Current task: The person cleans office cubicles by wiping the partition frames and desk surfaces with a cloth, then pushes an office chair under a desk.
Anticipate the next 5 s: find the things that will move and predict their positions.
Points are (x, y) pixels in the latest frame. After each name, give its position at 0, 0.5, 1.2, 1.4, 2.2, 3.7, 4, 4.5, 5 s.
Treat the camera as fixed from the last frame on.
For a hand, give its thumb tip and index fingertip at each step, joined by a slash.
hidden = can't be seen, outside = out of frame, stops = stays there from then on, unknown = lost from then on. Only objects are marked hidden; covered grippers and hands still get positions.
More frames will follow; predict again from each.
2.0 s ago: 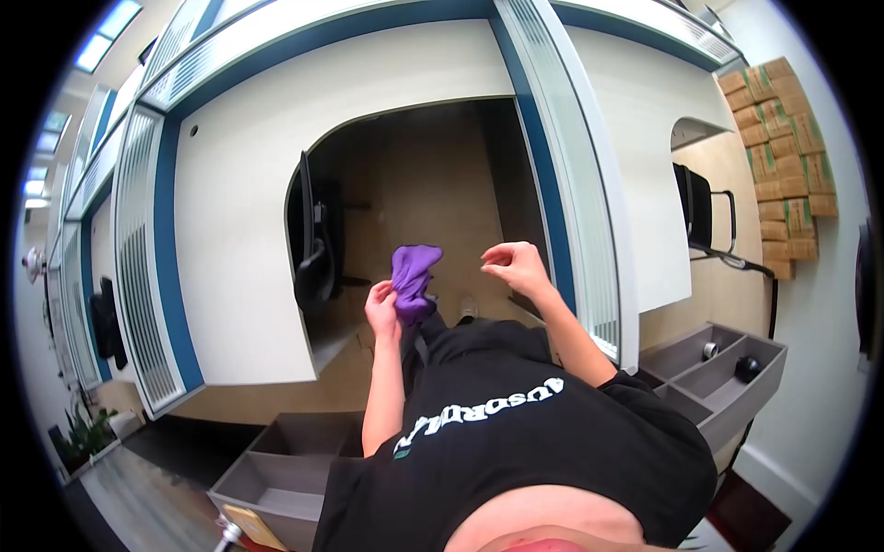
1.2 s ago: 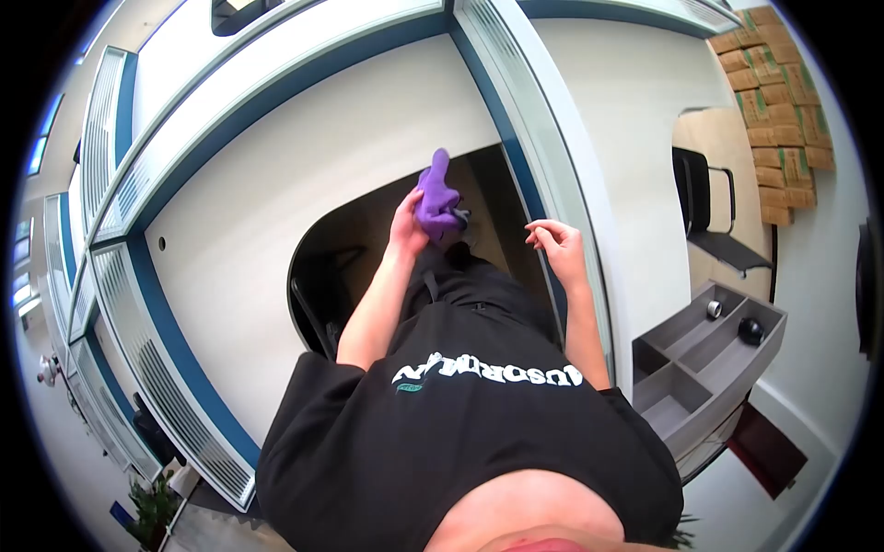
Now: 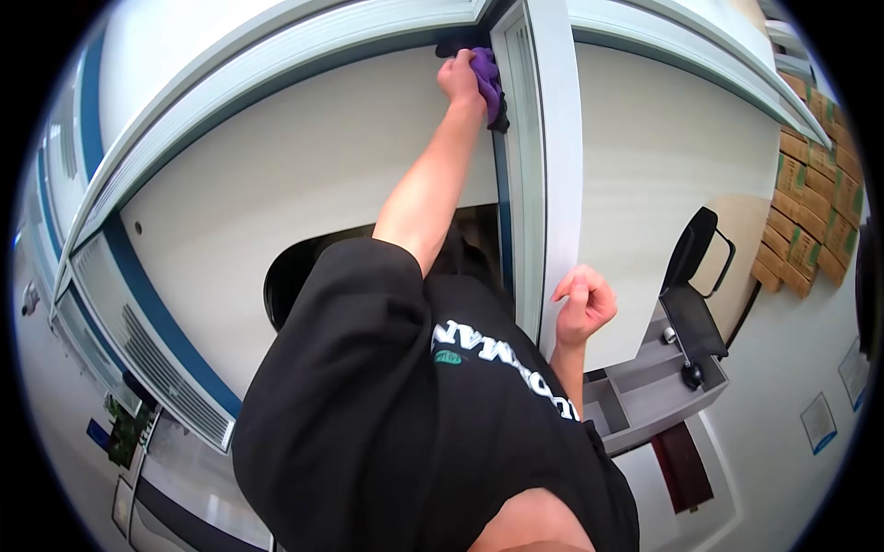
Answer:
purple cleaning cloth: (488, 83) (494, 41) (415, 105) (421, 119) (494, 45) hidden (502, 232) (512, 236) (498, 193)
left hand: (470, 50)/(471, 58) (506, 38)/(493, 35) (403, 83)/(403, 76) (415, 88)/(417, 81) (504, 37)/(493, 38) (515, 86)/(507, 75) (525, 253)/(519, 252) (525, 238)/(519, 235) (523, 203)/(516, 198)
right hand: (582, 274)/(571, 286) (633, 269)/(623, 285) unknown

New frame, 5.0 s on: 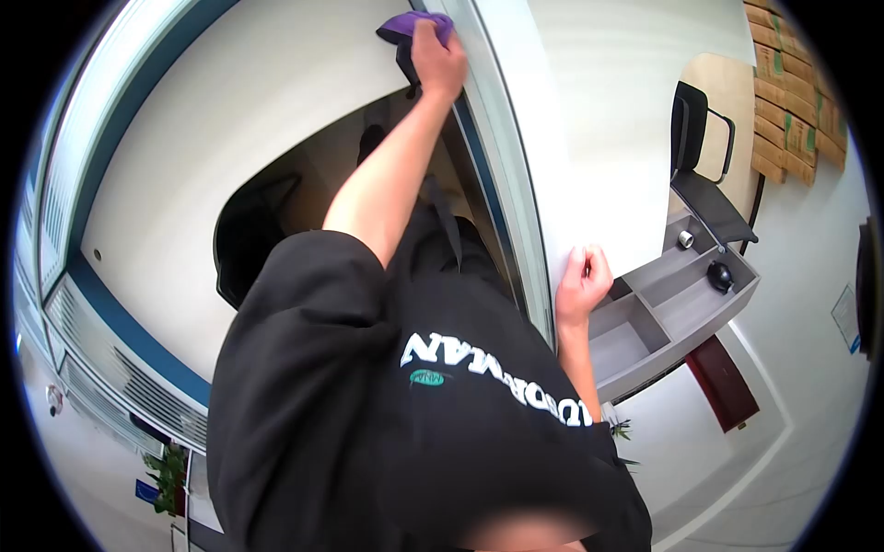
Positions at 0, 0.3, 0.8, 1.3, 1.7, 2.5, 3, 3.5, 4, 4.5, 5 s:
purple cleaning cloth: (414, 29) (470, 163) (403, 65) (469, 193) (505, 275) (512, 326) (519, 356) (520, 352) (513, 356) (461, 358) (474, 321)
left hand: (452, 32)/(439, 28) (496, 166)/(488, 168) (447, 28)/(438, 18) (453, 33)/(442, 25) (524, 273)/(520, 274) (533, 326)/(527, 328) (530, 354)/(528, 346) (528, 362)/(537, 357) (524, 364)/(530, 356) (451, 354)/(460, 349) (444, 324)/(453, 314)
right hand: (581, 246)/(580, 267) (573, 255)/(574, 274) (576, 247)/(582, 269) (579, 249)/(580, 271) (581, 261)/(573, 270) (606, 399)/(601, 400) (598, 403)/(593, 408) (580, 384)/(575, 386) (576, 379)/(572, 381) (612, 438)/(637, 438) (615, 384)/(600, 393)

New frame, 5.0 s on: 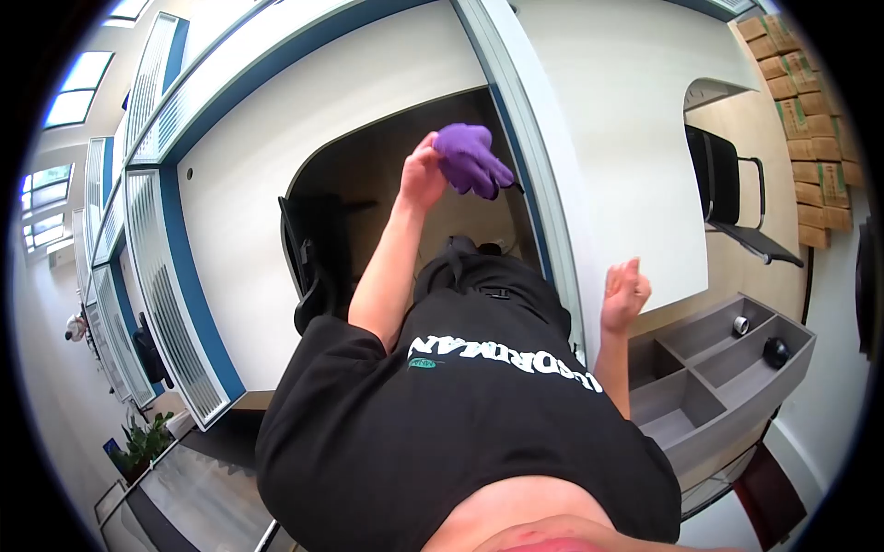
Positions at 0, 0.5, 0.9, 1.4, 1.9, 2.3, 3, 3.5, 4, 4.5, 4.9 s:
purple cleaning cloth: (470, 157) outside outside outside outside outside outside outside outside outside outside
left hand: (443, 151)/(450, 136) outside outside outside outside outside outside outside stops
right hand: (639, 261)/(627, 295) (665, 148)/(649, 171) outside/(555, 15) (531, 4)/(528, 17) (535, 8)/(533, 21) (550, 10)/(548, 25) (546, 35)/(552, 46) outside unknown

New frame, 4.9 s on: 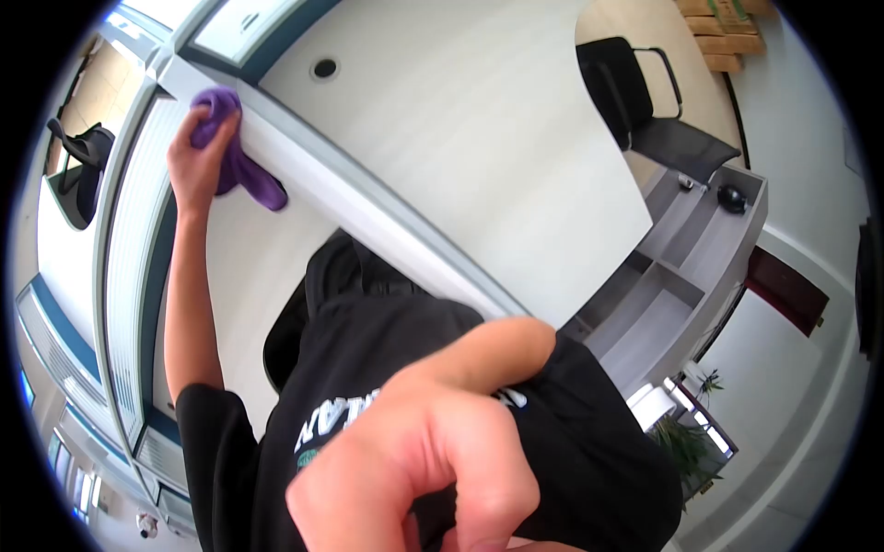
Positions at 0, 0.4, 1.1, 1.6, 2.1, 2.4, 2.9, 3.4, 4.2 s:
purple cleaning cloth: (229, 141) (226, 133) (237, 191) (86, 216) (171, 64) (158, 93) (259, 196) (383, 271) (541, 361)
left hand: (238, 121)/(226, 118) (237, 107)/(222, 105) (252, 191)/(232, 188) (92, 207)/(89, 210) (178, 69)/(176, 66) (160, 54)/(163, 50) (330, 161)/(320, 156) unknown
right hand: (526, 526)/outside (539, 504)/outside (303, 249)/(302, 270) (284, 188)/(278, 186) (253, 204)/(245, 200) (254, 203)/(247, 200) (230, 308)/(239, 316) unknown

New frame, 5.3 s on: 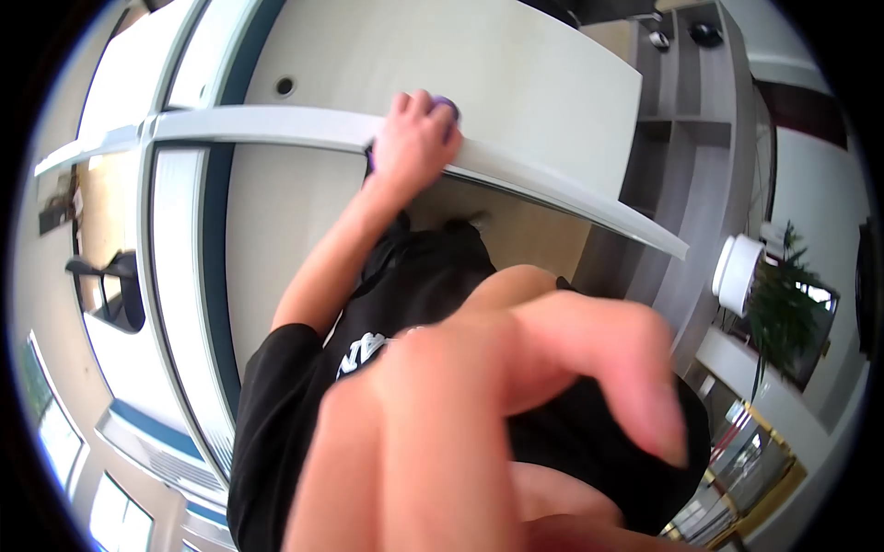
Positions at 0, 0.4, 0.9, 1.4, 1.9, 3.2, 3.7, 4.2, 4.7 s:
purple cleaning cloth: (435, 119) (510, 136) (631, 226) (677, 269) (649, 268) (709, 332) (696, 348) (653, 398) (684, 365)
left hand: (448, 124)/(440, 119) (504, 172)/(520, 139) (616, 244)/(647, 227) (658, 277)/(681, 275) (646, 272)/(668, 273) (710, 337)/(716, 334) (698, 356)/(703, 349) (654, 391)/(653, 401) (682, 367)/(689, 367)
right hand: (590, 439)/outside (588, 250)/(589, 196) (688, 417)/(690, 422) (575, 332)/(558, 347) (537, 352)/(517, 358) (635, 399)/(628, 399) (624, 411)/(622, 413) (636, 403)/(634, 401) (611, 477)/(604, 493)

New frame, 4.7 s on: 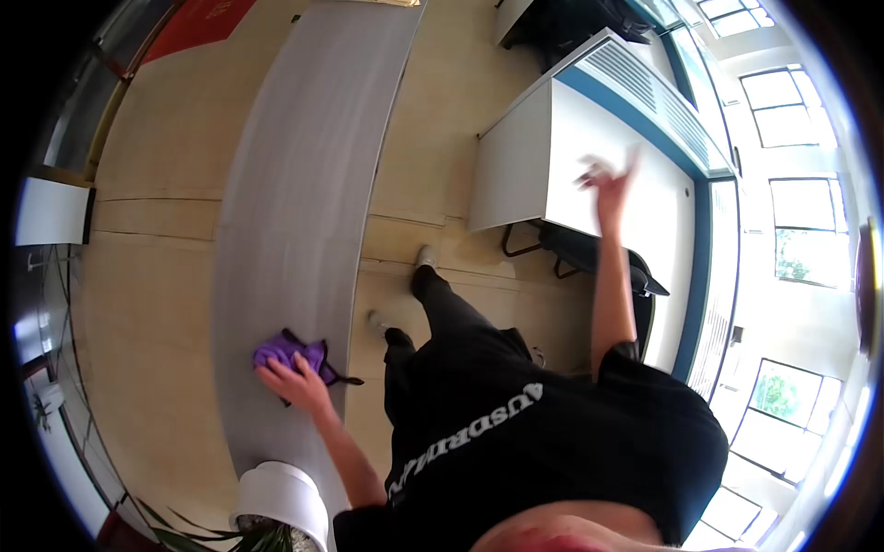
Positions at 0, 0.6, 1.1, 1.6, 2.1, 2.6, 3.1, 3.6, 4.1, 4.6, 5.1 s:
purple cleaning cloth: (293, 360) (371, 143) (233, 326) (337, 34) (427, 34) outside (617, 36) (644, 64) (662, 77) (676, 96) (700, 128)
left hand: (294, 352)/(266, 354) (384, 155)/(363, 135) (229, 313)/(220, 342) (344, 33)/(331, 27) (428, 36)/(432, 26) outside (616, 41)/(628, 33) (649, 71)/(660, 64) (669, 83)/(681, 82) (685, 99)/(692, 107) (709, 133)/(710, 135)
right hand: (594, 178)/(622, 151) (470, 159)/(460, 145) (445, 156)/(438, 160) (482, 126)/(474, 125) (570, 85)/(584, 76) (593, 15)/(589, 11) (567, 92)/(562, 91) (594, 88)/(591, 87) (589, 66)/(589, 67) (611, 81)/(611, 84) (664, 120)/(661, 124)

